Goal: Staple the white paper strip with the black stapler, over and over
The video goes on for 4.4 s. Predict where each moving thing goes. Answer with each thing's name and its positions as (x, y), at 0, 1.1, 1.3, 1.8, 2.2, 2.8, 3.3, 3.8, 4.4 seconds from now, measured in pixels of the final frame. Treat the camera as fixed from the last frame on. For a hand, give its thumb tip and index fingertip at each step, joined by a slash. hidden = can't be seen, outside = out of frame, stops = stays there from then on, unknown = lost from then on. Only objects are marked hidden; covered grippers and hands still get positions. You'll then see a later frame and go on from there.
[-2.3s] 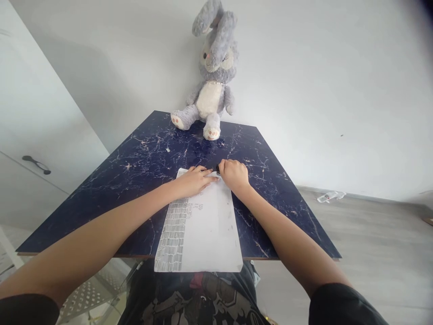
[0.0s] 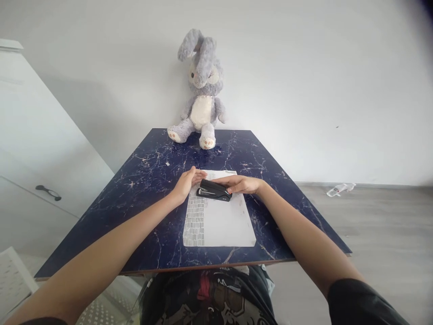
black stapler: (214, 190) (214, 170) (209, 181) (215, 188) stops
left hand: (198, 165)/(206, 175) (191, 173)/(192, 170) (178, 162)/(175, 157) (211, 180)/(204, 173) (210, 179)/(207, 171) (165, 169)/(172, 165) (169, 171)/(173, 166) (190, 169)/(188, 166) (197, 184)/(198, 181)
right hand: (227, 193)/(209, 184) (221, 177)/(211, 168) (213, 187)/(210, 181) (212, 185)/(204, 182) (217, 175)/(212, 174) (257, 162)/(252, 160) (253, 163)/(247, 161) (248, 164)/(243, 162) (243, 166)/(237, 165)

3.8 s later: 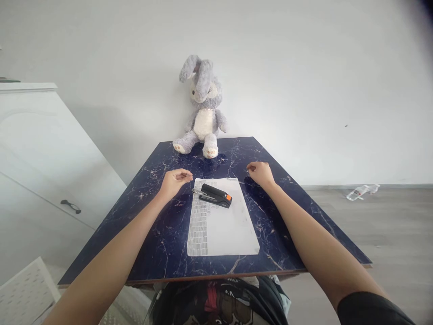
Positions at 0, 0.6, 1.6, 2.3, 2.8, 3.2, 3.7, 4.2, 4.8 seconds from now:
black stapler: (215, 196) (215, 196) (215, 196) (212, 192) (240, 174) (237, 176) (224, 183) stops
white paper sheet with writing: (221, 218) (221, 218) (221, 218) (221, 218) (200, 230) (209, 244) (212, 245) (212, 243) (211, 242)
left hand: (194, 178)/(192, 175) (201, 193)/(202, 190) (196, 195)/(198, 190) (202, 190)/(204, 187) (204, 196)/(207, 193) (212, 205)/(223, 195) (211, 206)/(222, 195) (209, 204)/(218, 192) (208, 203)/(218, 193)
right hand: (252, 171)/(246, 169) (247, 173)/(241, 172) (245, 174)/(239, 173) (208, 196)/(211, 194) (242, 177)/(241, 174) (236, 178)/(237, 176) (220, 182)/(218, 181) (221, 174)/(226, 186) (221, 175)/(227, 186)

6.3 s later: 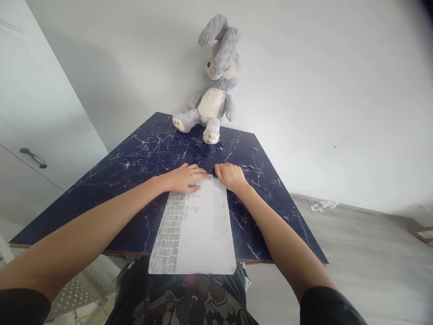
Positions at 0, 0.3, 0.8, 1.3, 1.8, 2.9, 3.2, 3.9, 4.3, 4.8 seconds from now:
black stapler: (215, 172) (212, 171) (233, 161) (227, 178) (237, 180) (161, 170) (185, 172) (222, 174) (219, 175) (218, 174)
white paper sheet with writing: (194, 224) (194, 222) (201, 214) (218, 198) (227, 198) (157, 203) (175, 202) (201, 203) stops
left hand: (200, 186)/(212, 178) (200, 186)/(209, 176) (202, 179)/(207, 172) (192, 166)/(198, 166) (192, 165)/(197, 168) (145, 135)/(153, 131) (171, 144)/(178, 147) (197, 181)/(204, 170) (198, 181)/(204, 171) (200, 180)/(202, 167)
right hand: (216, 166)/(218, 173) (215, 167)/(217, 172) (228, 163)/(234, 161) (224, 177)/(224, 171) (243, 164)/(244, 159) (164, 176)/(162, 170) (190, 185)/(189, 179) (224, 181)/(215, 169) (232, 178)/(219, 169) (217, 182)/(212, 174)

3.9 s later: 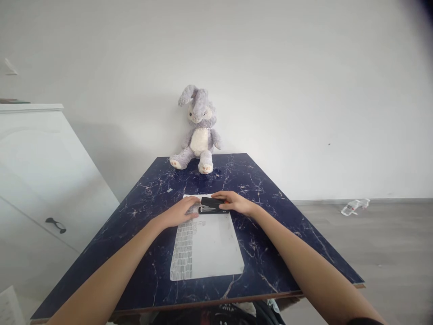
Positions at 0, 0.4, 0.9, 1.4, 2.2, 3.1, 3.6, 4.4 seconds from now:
black stapler: (213, 205) (210, 206) (208, 206) (203, 209) stops
left hand: (198, 215)/(203, 202) (200, 215)/(203, 203) (200, 213)/(201, 200) (196, 197)/(198, 198) (199, 207)/(195, 202) (173, 195)/(175, 193) (178, 190)/(181, 191) (198, 206)/(199, 201)
right hand: (222, 209)/(212, 199) (229, 205)/(216, 199) (217, 212)/(211, 205) (213, 204)/(202, 202) (207, 211)/(199, 201) (244, 183)/(244, 182) (244, 182)/(244, 177) (208, 213)/(203, 204)

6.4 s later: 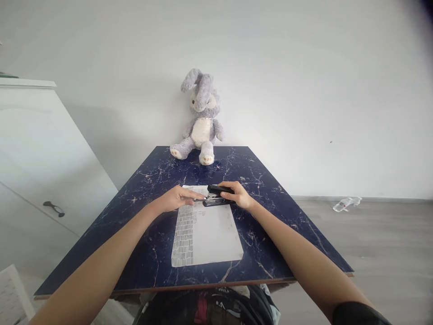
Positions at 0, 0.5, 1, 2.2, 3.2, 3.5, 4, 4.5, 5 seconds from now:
black stapler: (218, 195) (215, 200) (219, 185) (223, 187) (224, 188) (224, 188) (226, 189) (220, 190) (219, 189)
white paper sheet with writing: (206, 227) (206, 227) (206, 227) (198, 244) (198, 245) (197, 246) (196, 248) (199, 247) (200, 247)
left hand: (197, 204)/(204, 198) (204, 203)/(199, 194) (204, 193)/(202, 188) (205, 213)/(215, 198) (210, 216)/(218, 199) (210, 216)/(217, 200) (210, 218)/(216, 202) stops
right hand: (221, 193)/(216, 191) (218, 198)/(213, 195) (221, 185)/(219, 181) (223, 190)/(220, 186) (224, 191)/(220, 187) (225, 191)/(220, 187) (225, 192)/(221, 187) (218, 185)/(216, 189) (218, 181)/(220, 191)

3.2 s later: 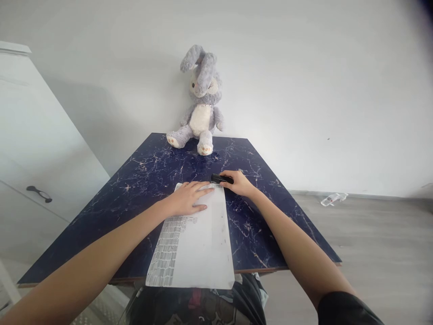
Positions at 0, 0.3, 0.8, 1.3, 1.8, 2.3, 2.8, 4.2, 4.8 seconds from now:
black stapler: (222, 180) (222, 180) (223, 181) (218, 181) (216, 180) (214, 181) (213, 181) (202, 190) (249, 198)
white paper sheet with writing: (194, 236) (193, 236) (192, 238) (195, 237) (196, 237) (195, 236) (196, 236) (199, 231) (248, 224)
left hand: (206, 207)/(215, 190) (207, 207)/(214, 191) (206, 209)/(214, 194) (209, 210)/(217, 193) (210, 209)/(217, 193) (209, 209)/(216, 193) (209, 209)/(216, 193) (186, 178)/(190, 176) (189, 182)/(192, 180)
right hand: (222, 183)/(218, 178) (223, 182)/(219, 178) (223, 183)/(219, 178) (216, 176)/(214, 180) (216, 172)/(217, 182) (215, 174)/(217, 182) (214, 175)/(217, 182) (206, 191)/(206, 187) (242, 197)/(244, 194)

